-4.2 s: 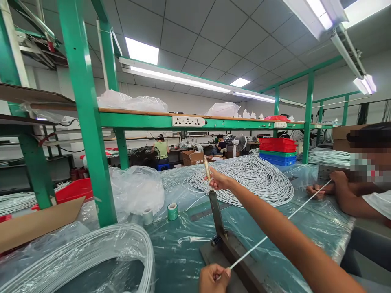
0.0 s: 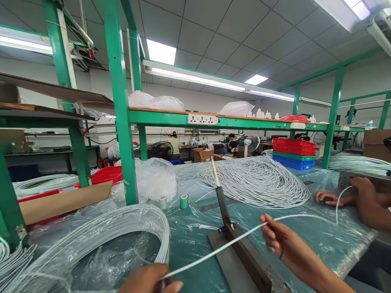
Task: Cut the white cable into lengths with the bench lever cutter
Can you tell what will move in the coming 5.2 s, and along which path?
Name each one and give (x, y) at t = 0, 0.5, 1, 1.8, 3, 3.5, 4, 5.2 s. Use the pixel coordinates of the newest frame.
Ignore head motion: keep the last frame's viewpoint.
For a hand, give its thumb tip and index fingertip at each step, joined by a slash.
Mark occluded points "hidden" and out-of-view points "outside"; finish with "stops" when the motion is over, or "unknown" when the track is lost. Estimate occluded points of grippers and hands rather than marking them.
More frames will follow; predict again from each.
cutter lever with wooden handle: (218, 186) (218, 186) (218, 186) (219, 184) (270, 244) (263, 230) (257, 217) (218, 185)
white cable: (214, 253) (227, 266) (245, 254) (241, 251) (241, 253) (241, 250) (220, 231) (231, 218)
right hand: (264, 220)/(258, 224) (204, 269)/outside unknown

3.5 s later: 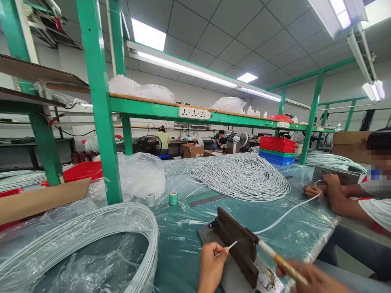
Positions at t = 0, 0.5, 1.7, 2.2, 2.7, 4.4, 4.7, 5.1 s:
cutter lever with wooden handle: (253, 226) (248, 214) (210, 183) stops
white cable: (231, 247) (211, 229) (223, 216) (214, 238) (221, 229) (223, 234) (223, 259) (247, 256)
left hand: (226, 248)/(223, 259) (211, 236)/(214, 240) (226, 224)/(223, 218) (201, 247)/(206, 247) (210, 242)/(209, 239) unknown

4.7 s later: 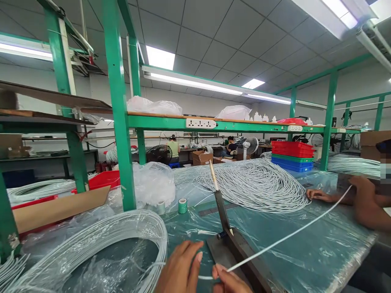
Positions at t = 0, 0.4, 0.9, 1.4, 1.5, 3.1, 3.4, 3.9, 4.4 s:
cutter lever with wooden handle: (217, 190) (217, 190) (217, 190) (217, 189) (217, 189) (263, 240) (227, 188) (216, 190) (217, 190)
white cable: (231, 269) (258, 269) (242, 253) (240, 256) (240, 256) (219, 237) (220, 240) (216, 235) (242, 227)
left hand: (199, 252)/(205, 243) (253, 270)/(255, 267) (237, 254)/(234, 266) (235, 256)/(231, 266) (234, 255)/(232, 265) (220, 241)/(220, 252) (220, 243)/(228, 254) (219, 241)/(223, 242) (241, 248)/(237, 230)

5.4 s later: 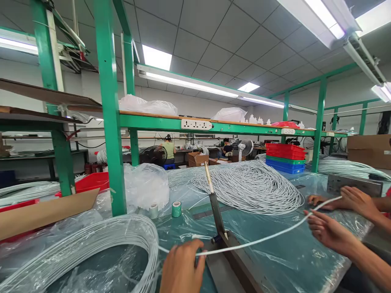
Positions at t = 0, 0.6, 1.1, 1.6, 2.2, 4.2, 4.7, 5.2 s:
cutter lever with wooden handle: (212, 192) (212, 192) (212, 192) (212, 192) (212, 192) (240, 209) (211, 189) (212, 192)
white cable: (226, 249) (264, 251) (249, 256) (236, 260) (233, 262) hidden hidden (219, 227)

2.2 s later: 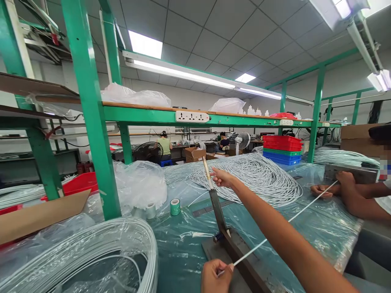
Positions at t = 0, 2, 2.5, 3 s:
cutter lever with wooden handle: (212, 188) (245, 208) (211, 186) (212, 189)
white cable: (237, 262) hidden hidden (223, 229)
right hand: (211, 167)/(209, 175) (277, 174)/(249, 189) (210, 162)/(205, 168) (258, 215)/(247, 236)

